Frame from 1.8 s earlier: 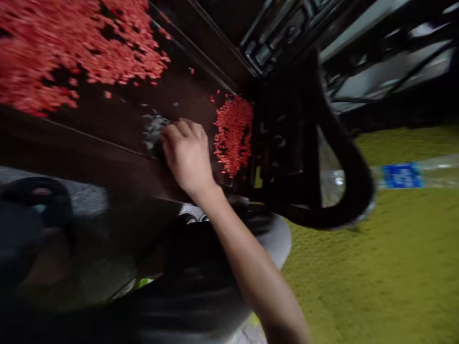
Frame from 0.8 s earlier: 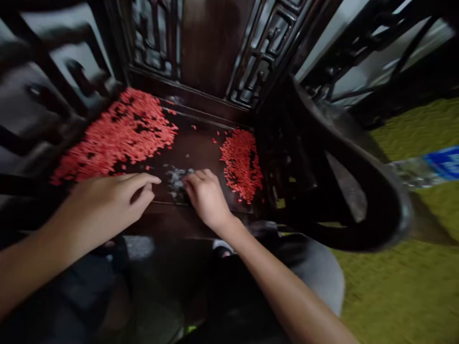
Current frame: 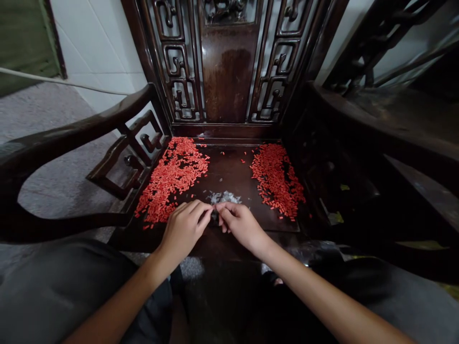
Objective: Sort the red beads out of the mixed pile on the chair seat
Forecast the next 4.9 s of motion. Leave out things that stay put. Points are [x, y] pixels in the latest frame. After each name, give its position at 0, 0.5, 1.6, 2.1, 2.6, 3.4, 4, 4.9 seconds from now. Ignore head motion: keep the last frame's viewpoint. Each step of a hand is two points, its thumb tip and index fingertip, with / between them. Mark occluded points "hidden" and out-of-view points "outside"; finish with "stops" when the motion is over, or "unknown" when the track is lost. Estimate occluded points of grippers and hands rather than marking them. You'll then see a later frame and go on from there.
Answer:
left hand: [209, 212]/[212, 212] [210, 208]/[213, 209] [210, 206]/[213, 208] [210, 207]/[214, 208] [211, 209]/[214, 211] [209, 209]/[213, 210] [209, 208]/[213, 213] [191, 196]/[189, 197]
right hand: [217, 206]/[215, 217] [218, 204]/[219, 208] [225, 200]/[221, 196] [228, 197]/[220, 197] [221, 204]/[211, 202] [223, 203]/[213, 201] [214, 216]/[211, 213] [219, 211]/[217, 214]

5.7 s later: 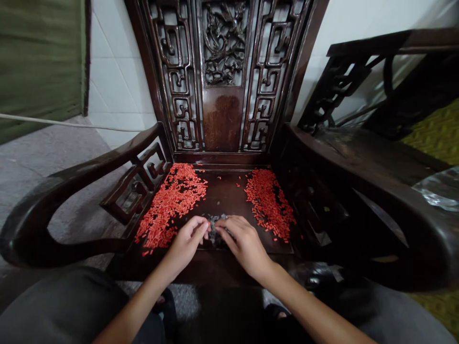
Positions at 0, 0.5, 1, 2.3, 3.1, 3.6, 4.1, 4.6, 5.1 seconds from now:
left hand: [208, 223]/[210, 230] [213, 228]/[214, 234] [206, 223]/[211, 230] [209, 225]/[213, 232] [211, 227]/[216, 231] [210, 226]/[214, 234] [210, 228]/[211, 242] [210, 229]/[207, 246] [210, 229]/[207, 245]

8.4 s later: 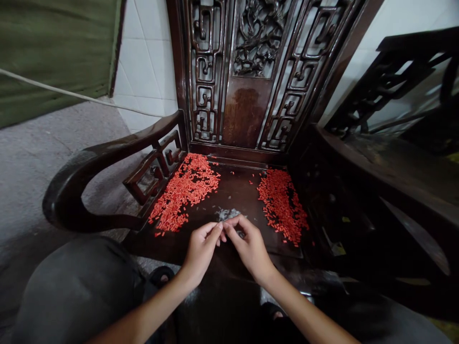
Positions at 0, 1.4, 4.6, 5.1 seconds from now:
right hand: [227, 224]/[226, 233] [226, 226]/[222, 232] [293, 206]/[292, 203] [300, 196]/[296, 194]

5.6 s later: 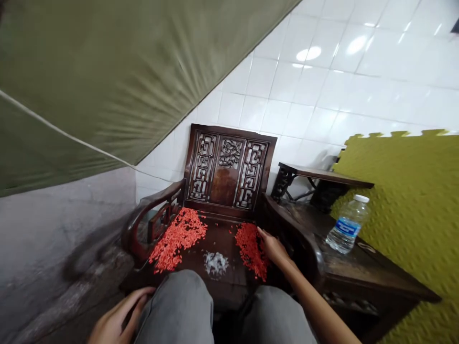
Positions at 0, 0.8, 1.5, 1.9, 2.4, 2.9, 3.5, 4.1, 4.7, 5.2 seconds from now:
right hand: [265, 243]/[257, 231] [252, 263]/[248, 259] [235, 276]/[240, 281] [234, 267]/[238, 271] [220, 244]/[228, 250] [221, 230]/[223, 237] [216, 228]/[217, 233] [216, 229]/[215, 235] [215, 230]/[216, 238] [217, 232]/[217, 240]

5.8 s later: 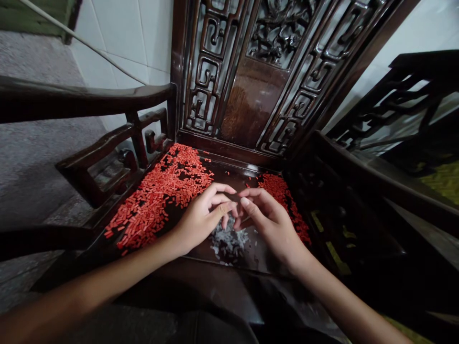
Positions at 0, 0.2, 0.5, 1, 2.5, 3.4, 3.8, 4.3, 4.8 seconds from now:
left hand: [234, 202]/[234, 196] [236, 206]/[237, 194] [225, 197]/[228, 190] [192, 193]/[190, 192] [232, 204]/[235, 205] [232, 201]/[232, 201] [233, 198]/[232, 207] [230, 197]/[236, 196] [231, 195]/[235, 200]
right hand: [243, 202]/[238, 204] [240, 210]/[236, 211] [248, 208]/[247, 208] [226, 230]/[237, 199] [239, 205]/[235, 210] [242, 201]/[239, 210] [239, 201]/[237, 212] [238, 196]/[234, 205] [236, 198]/[233, 204]

